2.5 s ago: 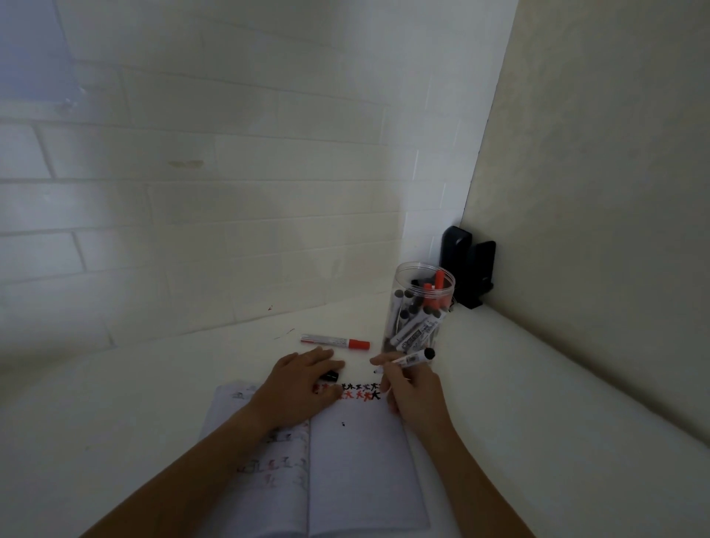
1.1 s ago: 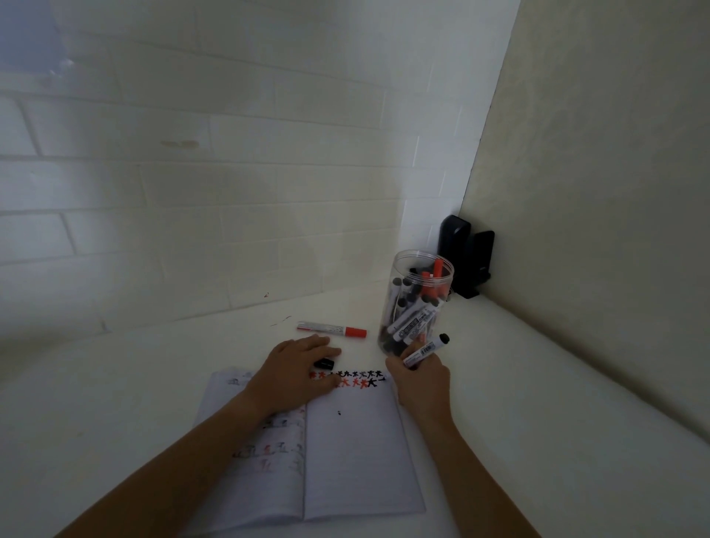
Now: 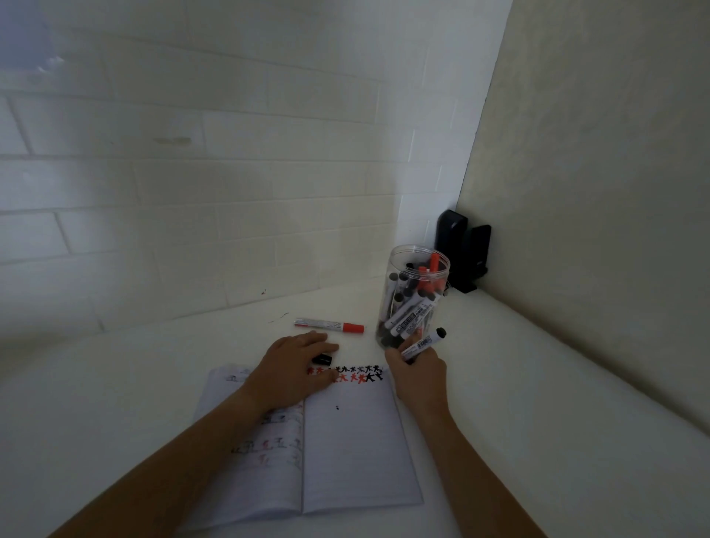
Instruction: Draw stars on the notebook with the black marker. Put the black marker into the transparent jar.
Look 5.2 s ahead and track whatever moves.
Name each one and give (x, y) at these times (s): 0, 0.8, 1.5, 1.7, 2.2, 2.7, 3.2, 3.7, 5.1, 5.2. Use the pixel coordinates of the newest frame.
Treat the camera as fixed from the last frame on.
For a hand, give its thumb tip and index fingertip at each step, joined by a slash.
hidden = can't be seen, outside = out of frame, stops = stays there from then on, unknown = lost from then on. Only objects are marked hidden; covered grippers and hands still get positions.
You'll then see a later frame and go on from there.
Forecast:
black marker: (418, 347) (409, 346) (376, 353) (378, 350) (366, 354) (374, 380) (399, 389) (373, 333) (405, 269) (405, 271)
red marker: (330, 325) (330, 325) (330, 325) (330, 325) (330, 325) (330, 325) (330, 325) (330, 325) (333, 343) (333, 338)
black marker cap: (322, 359) (323, 352) (325, 349) (325, 350) (320, 349) (332, 366) (351, 378) (360, 321) hidden hidden
red marker cap: (353, 328) (353, 328) (353, 328) (353, 328) (353, 328) (353, 328) (353, 328) (353, 328) (355, 344) (355, 339)
left hand: (335, 371)/(335, 343) (323, 356)/(329, 350) (323, 352)/(336, 349) (324, 350)/(336, 349) (322, 346)/(331, 346) (331, 350)/(336, 340) (322, 356)/(331, 356) (322, 357)/(331, 358) (303, 343)/(315, 338) (308, 337)/(314, 339)
right hand: (393, 353)/(401, 368) (376, 342)/(387, 356) (370, 342)/(349, 347) (376, 340)/(370, 343) (362, 354)/(362, 349) (335, 370)/(341, 372) (339, 372)/(370, 394) (360, 325)/(362, 338) (392, 265)/(403, 264) (395, 270)/(403, 274)

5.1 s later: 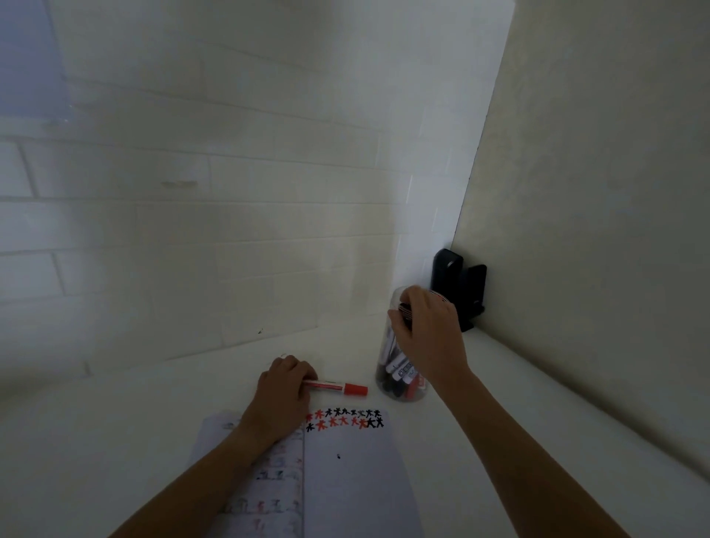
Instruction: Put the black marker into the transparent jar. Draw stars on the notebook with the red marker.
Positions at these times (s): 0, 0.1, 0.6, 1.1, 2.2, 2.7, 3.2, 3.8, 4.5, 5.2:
red marker: (333, 387) (333, 383) (328, 378) (345, 383) (337, 394) (348, 397) (329, 412) (348, 372) (357, 387) (342, 413)
open notebook: (304, 481) (304, 481) (304, 481) (304, 481) (304, 481) (304, 481) (305, 489) (304, 451) stops
red marker cap: (356, 389) (356, 384) (351, 382) (331, 360) hidden (318, 380) (298, 364) hidden hidden hidden
left hand: (302, 387)/(313, 382) (306, 381)/(313, 382) (313, 371)/(318, 367) (309, 402)/(337, 368) (332, 384)/(325, 398) (324, 374)/(321, 387) (305, 368)/(301, 366) (307, 382)/(315, 377) (311, 385)/(321, 374) (305, 383)/(308, 387)
right hand: (394, 308)/(405, 307) (398, 313)/(405, 317) (378, 332)/(373, 320) (354, 384)/(344, 392) (334, 404)/(337, 398) (338, 394)/(343, 385) (296, 482)/(314, 378) (305, 418)/(342, 348) (338, 379)/(349, 375) (312, 434)/(326, 397)

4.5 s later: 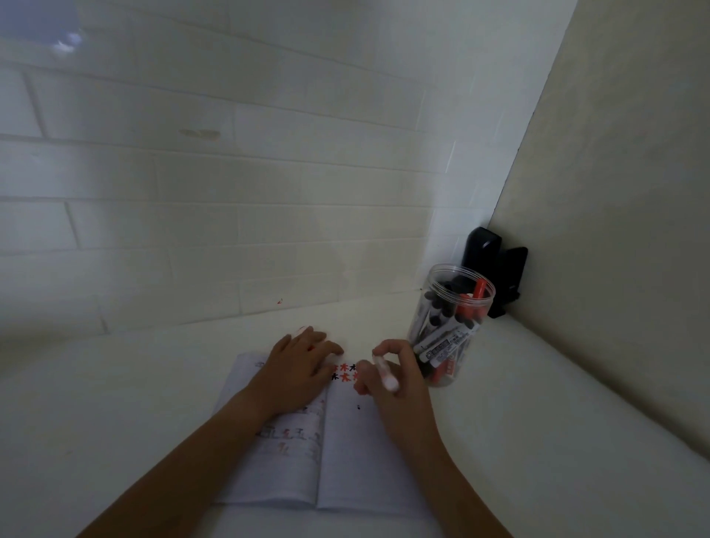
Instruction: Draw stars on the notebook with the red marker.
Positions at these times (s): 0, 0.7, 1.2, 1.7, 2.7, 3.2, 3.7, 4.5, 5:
red marker: (384, 372) (365, 397) (386, 378) (377, 382) (378, 386) (379, 377) (379, 375) (376, 378) (392, 372)
left hand: (331, 362)/(342, 351) (325, 360)/(327, 364) (334, 369)/(326, 369) (335, 377)/(323, 369) (336, 378)/(326, 369) (335, 377)/(334, 364) (338, 378)/(335, 367) (338, 378)/(337, 367) (327, 367)/(339, 332)
right hand: (363, 360)/(374, 356) (331, 415)/(347, 378) (365, 360)/(352, 367) (348, 378)/(361, 389) (349, 384)/(361, 395) (351, 372)/(362, 380) (351, 371)/(366, 389) (347, 375)/(362, 391) (367, 362)/(376, 375)

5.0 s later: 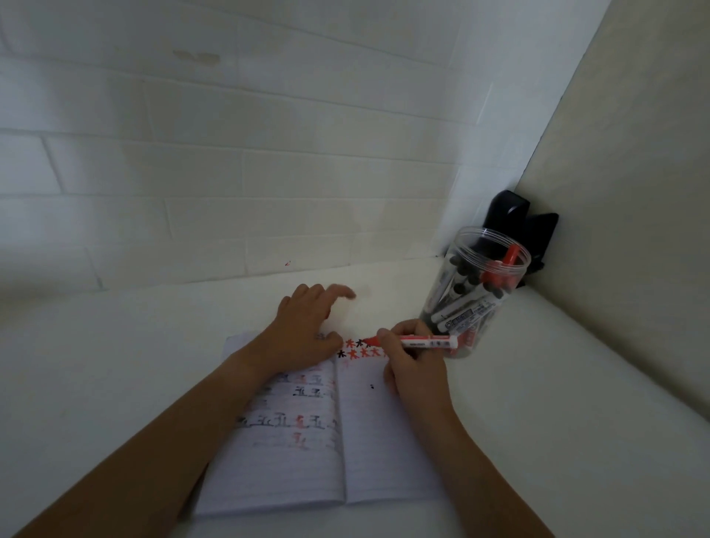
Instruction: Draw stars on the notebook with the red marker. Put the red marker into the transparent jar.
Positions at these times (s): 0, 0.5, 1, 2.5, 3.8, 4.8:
red marker: (410, 342) (403, 341) (386, 334) (500, 234) (489, 225) (474, 250)
red marker cap: hidden (345, 326) (345, 329) (459, 244) (472, 241) hidden
left hand: (339, 334)/(353, 297) (341, 340)/(364, 281) (360, 332)/(370, 331) (352, 337)/(358, 339) (352, 344)/(361, 337) (351, 344)/(360, 337)
right hand: (383, 331)/(392, 345) (384, 327)/(375, 331) (397, 321)/(400, 333) (524, 217)/(518, 222) (506, 202)/(502, 189) (462, 236)/(472, 255)

